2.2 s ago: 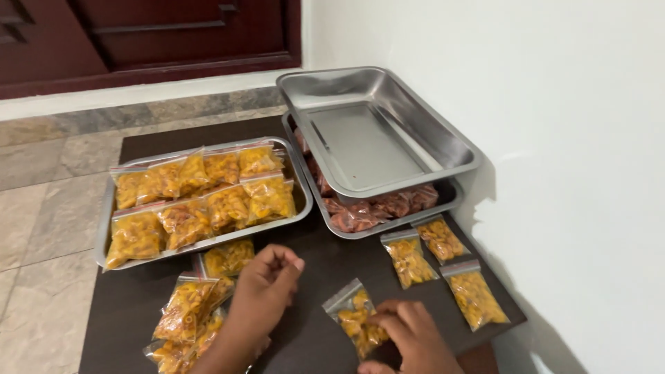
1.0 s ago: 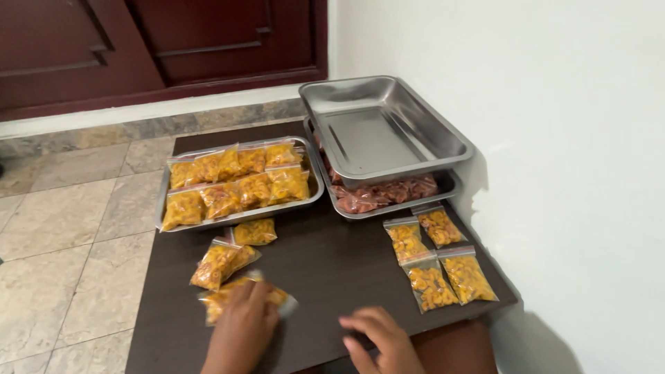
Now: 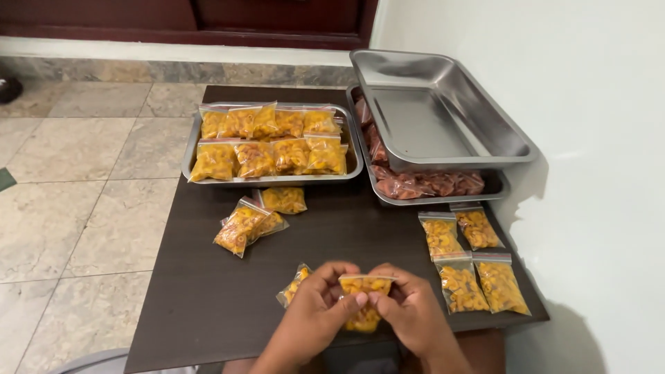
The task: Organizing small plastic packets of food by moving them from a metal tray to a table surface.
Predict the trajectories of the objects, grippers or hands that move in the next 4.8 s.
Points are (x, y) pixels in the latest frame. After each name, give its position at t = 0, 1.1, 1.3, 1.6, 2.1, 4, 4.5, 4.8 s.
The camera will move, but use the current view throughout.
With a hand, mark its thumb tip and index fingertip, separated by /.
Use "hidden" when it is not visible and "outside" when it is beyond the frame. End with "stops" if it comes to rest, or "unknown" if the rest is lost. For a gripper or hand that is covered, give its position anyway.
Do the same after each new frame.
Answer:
small zip packet of yellow-orange food: (364, 300) (403, 236) stops
small zip packet of yellow food: (296, 286) (324, 310) (340, 344) (406, 368) (417, 303) (428, 290) stops
small zip packet of yellow-orange food: (240, 228) (240, 228) (240, 228) (240, 228) (240, 228) (375, 303) (380, 310) (380, 310)
small zip packet of yellow food: (270, 223) (270, 223) (270, 223) (270, 223) (270, 223) (270, 223) (258, 246) (269, 252)
left hand: (364, 294)/(358, 279) (337, 352)/(325, 295) (330, 355)/(329, 325) outside/(411, 373) (366, 315)/(348, 272) (305, 282)/(284, 239) (260, 268)/(250, 262) (260, 267)/(260, 229)
right hand: (373, 292)/(367, 287) (377, 265)/(383, 251) (395, 290)/(386, 273) outside/(419, 351) (427, 302)/(445, 275) (384, 309)/(389, 294) (369, 341)/(367, 348) (382, 341)/(373, 341)

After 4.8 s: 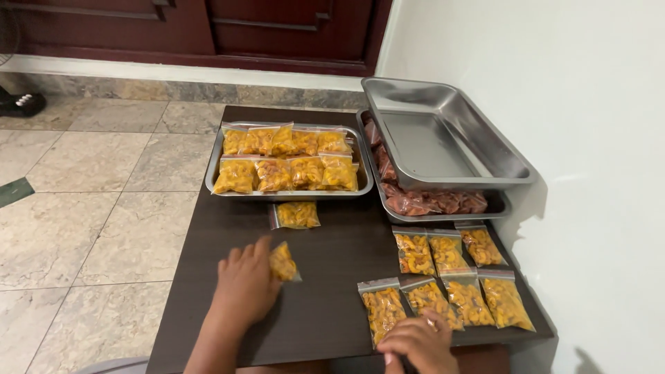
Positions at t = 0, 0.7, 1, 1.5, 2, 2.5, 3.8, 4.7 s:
small zip packet of yellow food: (281, 263) (380, 308) (384, 297) (380, 245) stops
small zip packet of bright yellow food: (295, 215) (295, 215) (295, 215) (295, 215) (287, 250) (378, 298) (337, 235) (338, 244)
left hand: (272, 278)/(273, 241) (368, 326)/(360, 302) (384, 316)/(386, 300) (354, 248)/(331, 215) (281, 267)/(280, 247) (361, 313)/(366, 274) (338, 267)/(346, 237) (325, 259)/(328, 248)
right hand: (389, 354)/(380, 354) (388, 328)/(385, 316) (396, 311)/(393, 279) (419, 276)/(438, 241) (420, 331)/(413, 302) (373, 325)/(371, 307) (408, 355)/(408, 343) (407, 349)/(401, 329)

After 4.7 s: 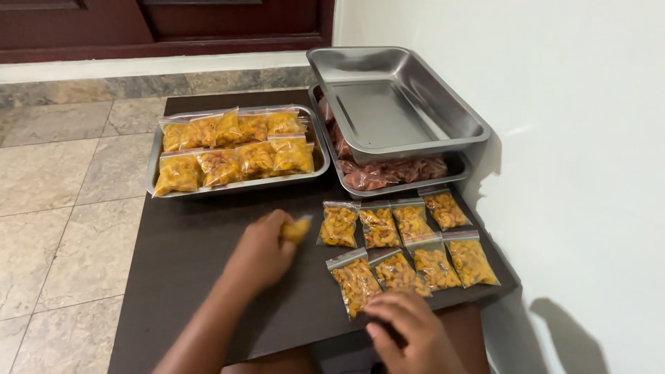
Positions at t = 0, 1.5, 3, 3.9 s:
small zip packet of yellow-orange food: (354, 282) (354, 282) (340, 294) (371, 322)
small zip packet of bright yellow food: (294, 230) (333, 292) (193, 257) (193, 257)
left hand: (286, 247)/(288, 235) (331, 280)/(326, 293) (324, 298)/(329, 265) (350, 308)/(355, 321)
right hand: (370, 325)/(365, 306) (405, 286)/(393, 280) (357, 313)/(354, 307) (348, 332)/(356, 305)

